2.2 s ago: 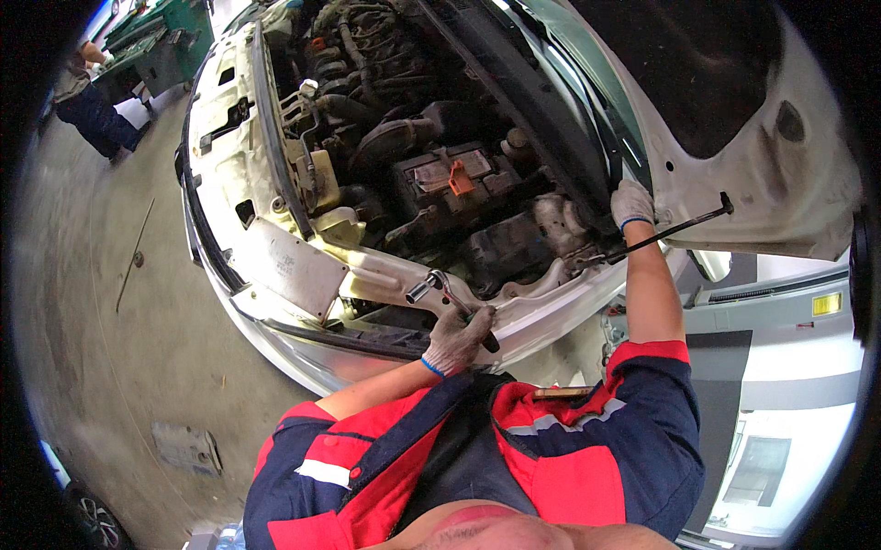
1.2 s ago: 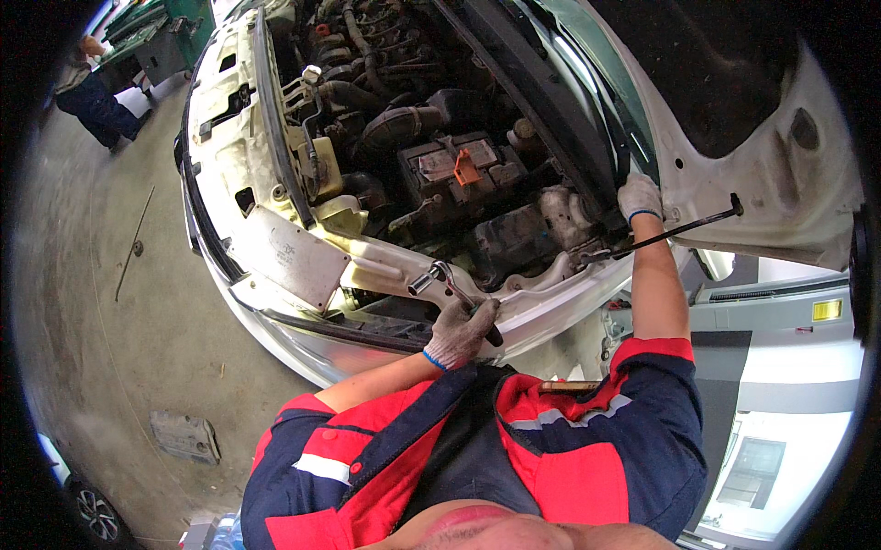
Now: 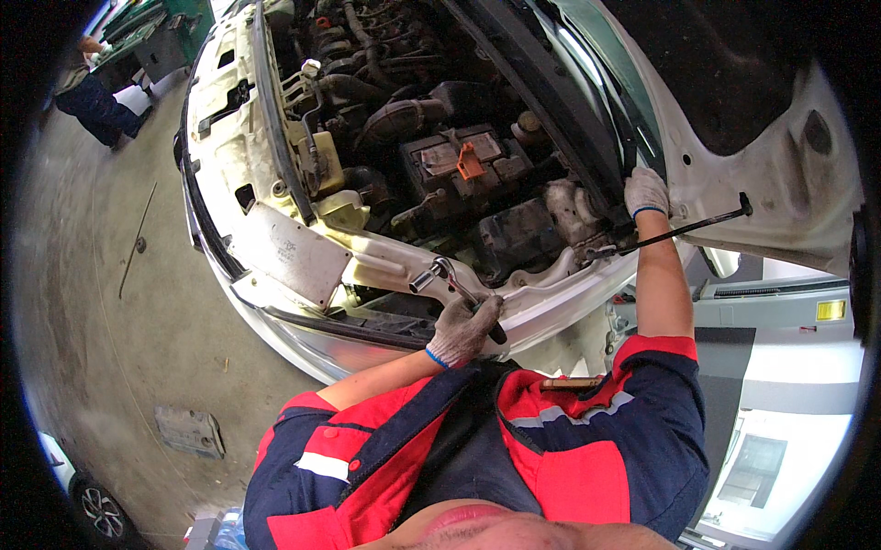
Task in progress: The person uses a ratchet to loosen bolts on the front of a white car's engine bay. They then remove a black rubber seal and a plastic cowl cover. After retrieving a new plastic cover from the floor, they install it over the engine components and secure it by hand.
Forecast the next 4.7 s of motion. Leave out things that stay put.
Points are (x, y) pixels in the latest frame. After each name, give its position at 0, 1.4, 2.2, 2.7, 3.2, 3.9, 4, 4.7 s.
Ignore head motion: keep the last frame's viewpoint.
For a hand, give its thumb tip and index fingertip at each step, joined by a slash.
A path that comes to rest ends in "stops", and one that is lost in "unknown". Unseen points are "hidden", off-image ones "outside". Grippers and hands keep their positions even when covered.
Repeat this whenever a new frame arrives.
chrome ratchet wrench with black handle: (460, 289) (462, 290) (463, 290) (462, 291) (460, 291) (465, 288) (464, 289) (614, 301)
left hand: (493, 300)/(499, 308) (495, 299)/(503, 309) (495, 304)/(501, 307) (496, 302)/(501, 311) (494, 303)/(498, 315) (489, 302)/(494, 309) (488, 303)/(494, 309) (537, 321)/(510, 306)
right hand: (637, 179)/(636, 177) (633, 181)/(637, 183) (630, 181)/(639, 181) (629, 179)/(639, 180) (629, 180)/(639, 181) (623, 182)/(630, 184) (621, 188)/(627, 190) (610, 337)/(611, 319)

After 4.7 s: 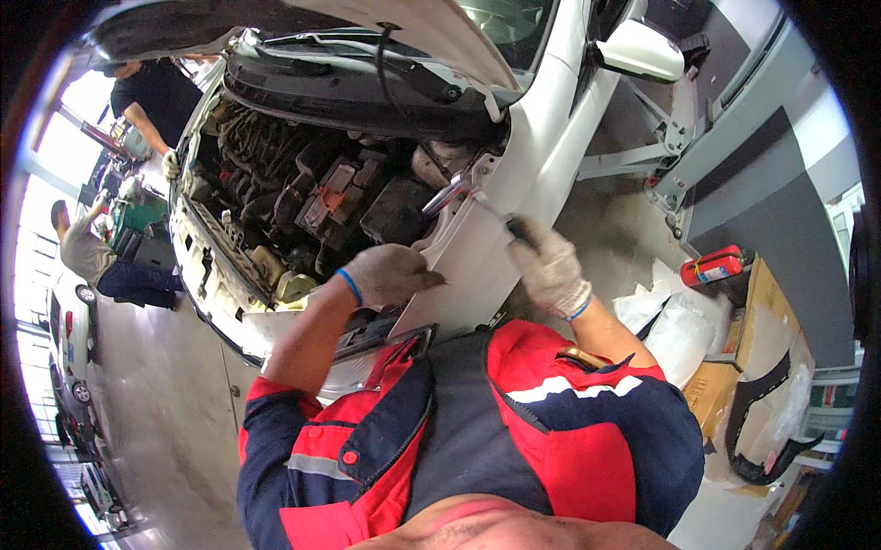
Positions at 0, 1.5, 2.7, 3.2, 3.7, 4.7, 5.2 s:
chrome ratchet wrench with black handle: (489, 208) (427, 120) (422, 120) (456, 114) (417, 121) (459, 116) (464, 117)
left hand: (437, 277)/(418, 278) (427, 97)/(422, 98) (412, 101)/(413, 97) (431, 96)/(429, 91) (421, 99)/(419, 98) (444, 93)/(444, 86) (440, 101)/(440, 90)
right hand: (511, 244)/(510, 225) (416, 146)/(410, 144) (409, 153)/(415, 148) (433, 151)/(437, 153) (395, 140)/(398, 136) (431, 157)/(439, 158) (432, 146)/(437, 157)

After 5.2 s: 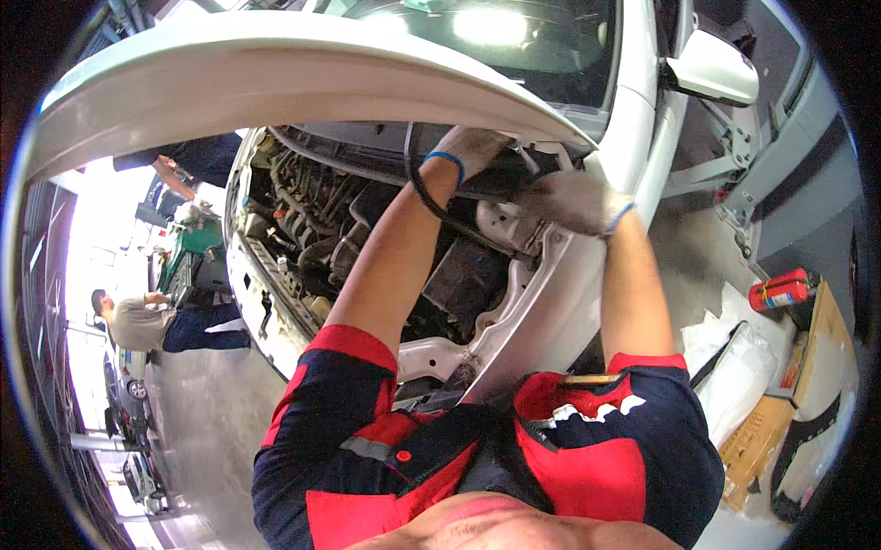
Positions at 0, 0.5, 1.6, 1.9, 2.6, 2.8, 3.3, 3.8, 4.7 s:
chrome ratchet wrench with black handle: (530, 165) (500, 171) (531, 151) (555, 150) (535, 169) (528, 162) (572, 145) (551, 163) (499, 162)
left hand: (502, 146)/(500, 130) (506, 139)/(500, 129) (505, 119)/(497, 131) (517, 118)/(502, 125) (542, 134)/(529, 139) (544, 124)/(528, 135) (492, 116)/(480, 100) (491, 128)/(479, 98) (491, 121)/(477, 92)
right hand: (496, 207)/(503, 213) (474, 201)/(482, 203) (537, 188)/(545, 181) (549, 171)/(553, 176) (520, 226)/(512, 205) (528, 230)/(509, 214) (585, 191)/(578, 191) (553, 219)/(543, 199) (475, 202)/(480, 205)

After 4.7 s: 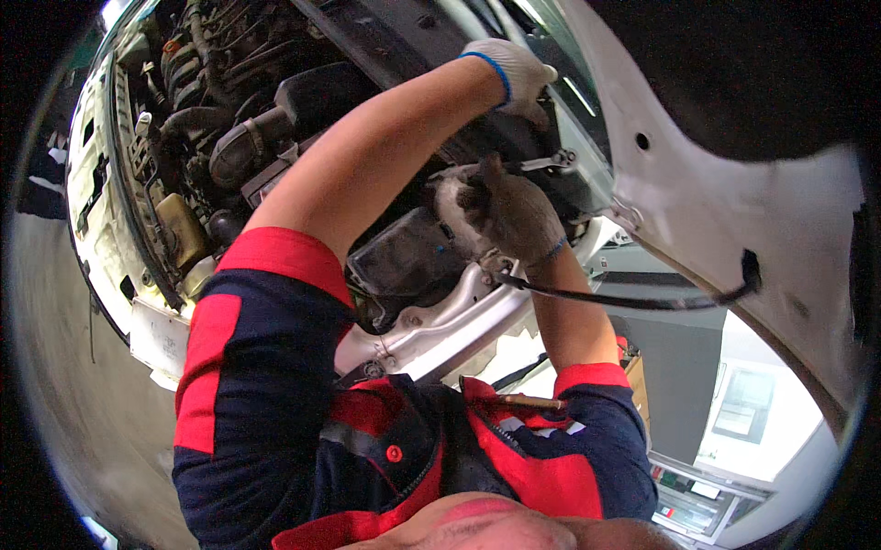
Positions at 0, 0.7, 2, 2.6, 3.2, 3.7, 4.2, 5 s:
chrome ratchet wrench with black handle: (529, 165) (582, 188) (566, 182) (573, 186) (565, 184) (564, 190) (560, 190) (578, 178)
left hand: (534, 113)/(539, 76) (533, 119)/(535, 69) (523, 82)/(518, 74) (511, 61)/(520, 48) (523, 61)/(519, 55) (510, 76)/(532, 61) (510, 80)/(531, 64) (513, 72)/(523, 60)
right hand: (475, 184)/(466, 185) (580, 231)/(576, 232) (547, 190)/(541, 190) (573, 206)/(573, 197) (554, 197)/(543, 202) (567, 192)/(551, 190) (565, 179)/(543, 179) (578, 182)/(583, 174)

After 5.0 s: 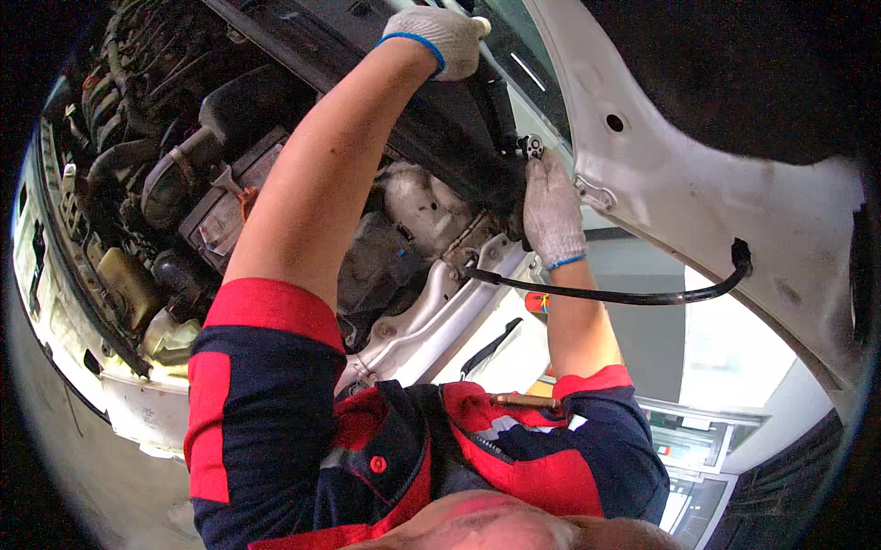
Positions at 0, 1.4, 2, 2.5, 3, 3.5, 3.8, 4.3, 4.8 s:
chrome ratchet wrench with black handle: (533, 157) (523, 149) (513, 353) (439, 449) (453, 465) (444, 456) (454, 441) (427, 374) (375, 383)
small black plastic cap: hidden hidden hidden hidden hidden (505, 415) (485, 386) (456, 345) (528, 156)
left hand: (454, 53)/(463, 39) (452, 50)/(457, 36) (400, 344)/(405, 323) (441, 477)/(453, 439) (417, 438)/(461, 425) (454, 438)/(458, 406) (479, 440)/(485, 403) (439, 384)/(430, 347) (393, 380)/(391, 344)
right hand: (535, 162)/(537, 151) (513, 156)/(514, 133) (520, 361)/(513, 351) (436, 481)/(427, 449) (452, 499)/(443, 473) (509, 426)/(495, 405) (478, 430)/(461, 414) (461, 359)/(454, 327) (513, 158)/(542, 135)

